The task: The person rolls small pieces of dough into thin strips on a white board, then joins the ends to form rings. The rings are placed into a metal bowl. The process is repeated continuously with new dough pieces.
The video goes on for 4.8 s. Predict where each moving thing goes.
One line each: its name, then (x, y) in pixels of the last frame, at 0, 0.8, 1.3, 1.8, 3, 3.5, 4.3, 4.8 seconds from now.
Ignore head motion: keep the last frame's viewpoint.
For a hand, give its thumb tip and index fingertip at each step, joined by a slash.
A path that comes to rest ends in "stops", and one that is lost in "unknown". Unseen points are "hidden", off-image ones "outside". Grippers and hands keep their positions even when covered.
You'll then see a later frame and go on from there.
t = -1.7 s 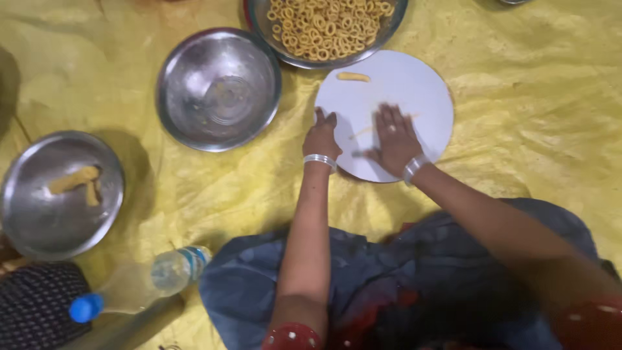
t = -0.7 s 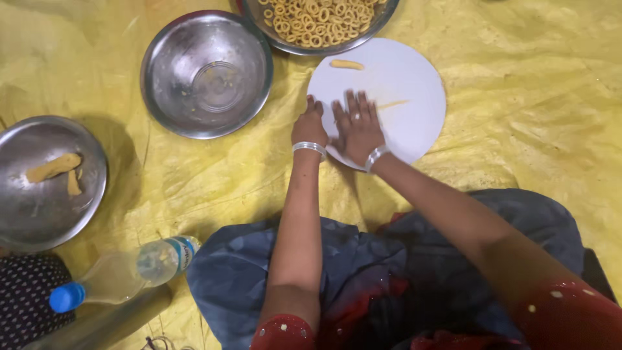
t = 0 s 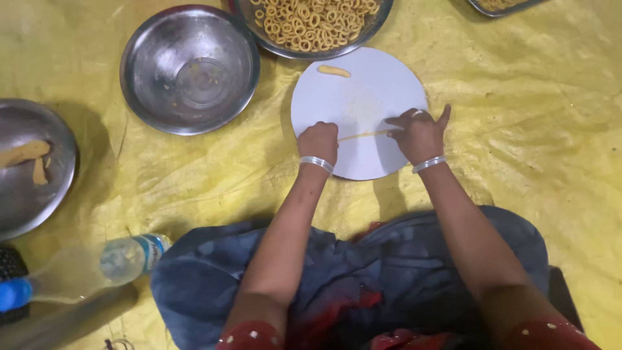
thin dough strip: (365, 135) (382, 118) (354, 122) (354, 120) (351, 112) (354, 110) (351, 107) (367, 124)
left hand: (330, 138)/(331, 138) (359, 133)/(360, 135) (336, 123)/(338, 116) (347, 123)/(348, 120) (357, 123)/(357, 122) (363, 127)/(345, 109) (356, 124)/(353, 115) (342, 106)/(336, 94)
right hand: (393, 131)/(392, 124) (393, 124)/(390, 112) (373, 128)/(370, 118) (374, 127)/(372, 116) (370, 130)/(370, 113) (375, 129)/(368, 120) (384, 120)/(372, 114) (391, 110)/(389, 101)

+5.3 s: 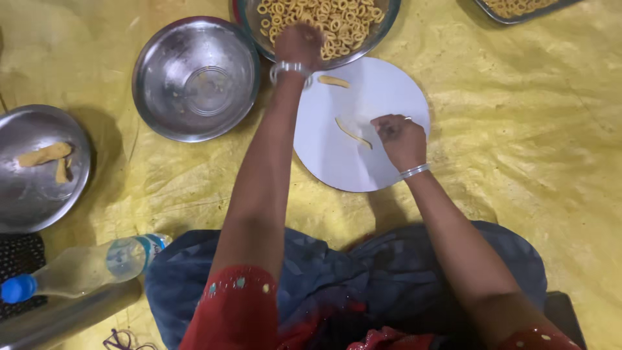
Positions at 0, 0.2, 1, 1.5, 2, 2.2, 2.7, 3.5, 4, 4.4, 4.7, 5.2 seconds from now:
thin dough strip: (354, 135) (352, 130) (346, 124) (355, 119) (356, 119) (352, 123) (356, 130) (368, 129) (388, 126) (388, 123) stops
left hand: (322, 27)/(322, 32) (325, 104)/(329, 106) (346, 126)/(347, 120) (354, 122)/(356, 125) (356, 126)/(355, 118) (354, 129)/(350, 114) (353, 135)/(348, 102) (349, 122)/(352, 111) (358, 133)/(359, 125) (364, 134)/(361, 133) (359, 135)/(360, 133) (358, 131)/(357, 129)
right hand: (377, 128)/(374, 123) (368, 140)/(371, 132) (363, 136)/(365, 128) (368, 130)/(368, 120) (360, 131)/(362, 110) (357, 131)/(358, 112) (362, 132)/(356, 121) (375, 123)/(373, 119) (393, 116)/(391, 114) stops

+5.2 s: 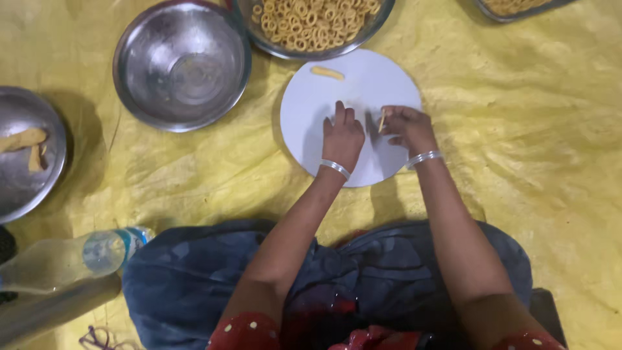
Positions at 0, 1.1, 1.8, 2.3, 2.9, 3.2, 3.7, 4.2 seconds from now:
thin dough strip: (382, 121) (376, 126) (376, 127) (369, 124) (374, 121) (377, 119) hidden hidden
left hand: (350, 133)/(349, 130) (339, 70)/(341, 67) (333, 36)/(335, 35) (323, 119)/(321, 109) (331, 146)/(319, 113) (328, 147)/(321, 116) (321, 134)/(320, 115) (318, 137)/(318, 115)
right hand: (388, 115)/(385, 114) (385, 123)/(379, 118) (382, 122)/(378, 120) (376, 127)/(375, 118) (339, 164)/(368, 123) (347, 156)/(378, 112) (334, 169)/(354, 121) (331, 161)/(350, 118)

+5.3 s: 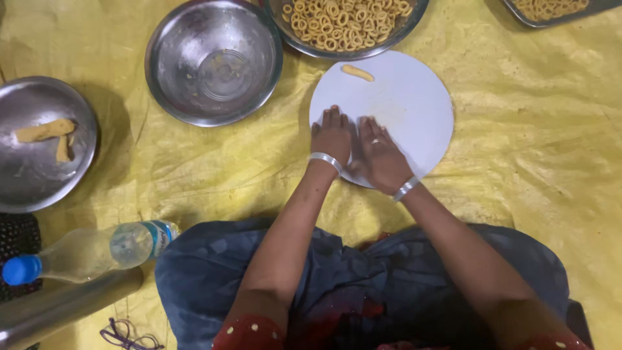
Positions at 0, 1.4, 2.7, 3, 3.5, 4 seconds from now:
left hand: (342, 135)/(342, 116) (383, 145)/(380, 152) (373, 135)/(373, 123) (372, 135)/(371, 120) (371, 137)/(374, 122) (372, 136)/(375, 115)
right hand: (358, 156)/(367, 120) (385, 124)/(387, 122) (380, 133)/(381, 114) (380, 131)/(385, 114) (379, 134)/(383, 120) (381, 131)/(385, 120)

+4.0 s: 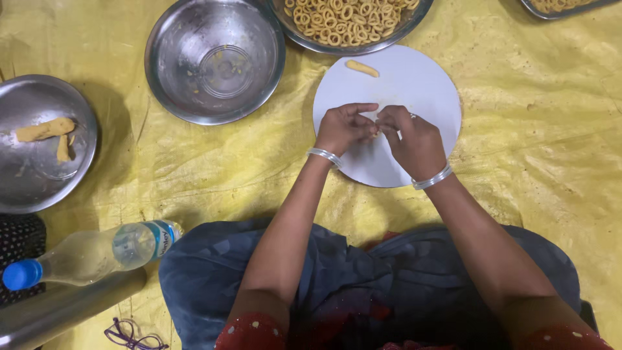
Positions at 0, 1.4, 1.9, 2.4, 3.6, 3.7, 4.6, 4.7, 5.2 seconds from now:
short thick dough piece: (363, 68) (363, 68) (363, 68) (364, 83) hidden hidden (387, 139) (396, 120) hidden
left hand: (372, 130)/(375, 108) (373, 123)/(370, 108) (335, 124)/(337, 110) (330, 137)/(323, 108) (318, 133)/(324, 89) (318, 133)/(323, 86) (320, 130)/(326, 87) stops
right hand: (381, 125)/(386, 114) (382, 127)/(378, 123) (402, 10)/(407, 9) (374, 90)/(372, 83) (353, 74)/(392, 30) (345, 105)/(377, 56) (336, 157)/(351, 112) (337, 118)/(364, 72) (345, 124)/(375, 82)

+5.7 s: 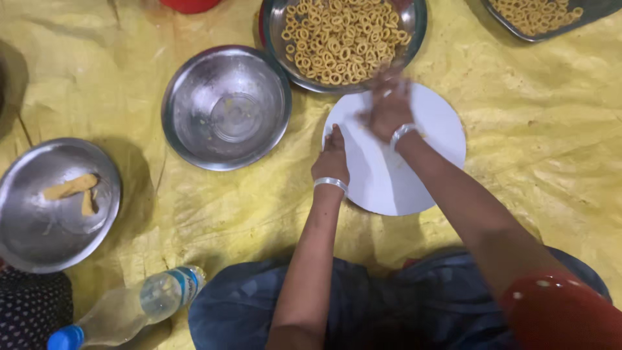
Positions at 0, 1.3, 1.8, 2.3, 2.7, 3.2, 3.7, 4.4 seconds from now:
short thick dough piece: hidden (418, 135) (418, 163) (419, 136) (416, 172) (415, 146) (393, 148) (400, 147)
left hand: (335, 163)/(333, 122) (344, 179)/(337, 119) (351, 176)/(336, 118) (347, 183)/(333, 120) (347, 171)/(334, 120) (336, 167)/(332, 119) (374, 156)/(384, 135) (383, 154)/(385, 152)
right hand: (357, 117)/(379, 71) (350, 121)/(371, 83) (355, 179)/(354, 139) (345, 133)/(359, 93) (351, 183)/(356, 145) (353, 129)/(375, 94) (409, 158)/(406, 147) (409, 141)/(407, 140)

